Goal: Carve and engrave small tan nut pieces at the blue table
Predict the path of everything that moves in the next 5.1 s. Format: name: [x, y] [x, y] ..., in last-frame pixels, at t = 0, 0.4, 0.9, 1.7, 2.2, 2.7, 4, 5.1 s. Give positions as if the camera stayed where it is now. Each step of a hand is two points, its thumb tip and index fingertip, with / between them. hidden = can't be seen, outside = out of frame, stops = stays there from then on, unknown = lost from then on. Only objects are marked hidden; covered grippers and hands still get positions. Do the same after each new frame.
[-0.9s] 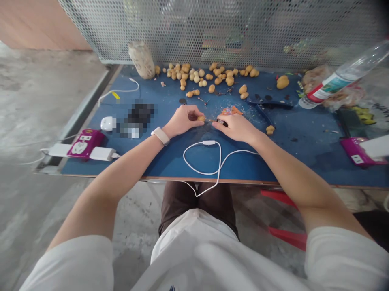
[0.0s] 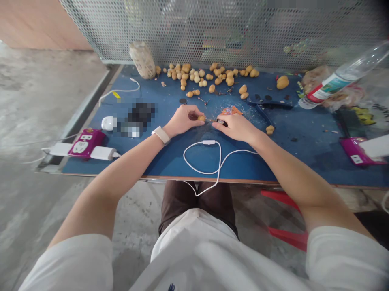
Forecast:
black rotary engraving pen with white cord: [223, 123] [223, 123] [225, 123] [229, 107] [232, 110] [233, 117] stops
right hand: [210, 124]/[220, 129] [211, 124]/[220, 128] [210, 122]/[221, 128] [224, 113]/[217, 93] [232, 103]/[217, 109] [212, 117]/[214, 118] [212, 115]/[223, 115] [213, 115]/[224, 113]

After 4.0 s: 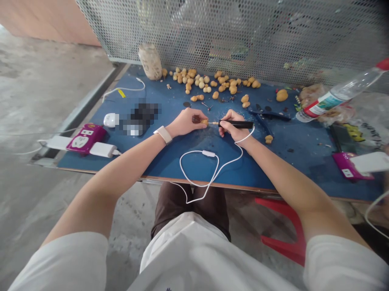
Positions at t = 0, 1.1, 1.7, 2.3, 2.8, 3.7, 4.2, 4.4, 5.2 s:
right hand: [215, 121]/[225, 122] [217, 120]/[226, 120] [215, 124]/[224, 121] [211, 130]/[220, 124] [209, 131]/[220, 126] [218, 118]/[226, 121] stops

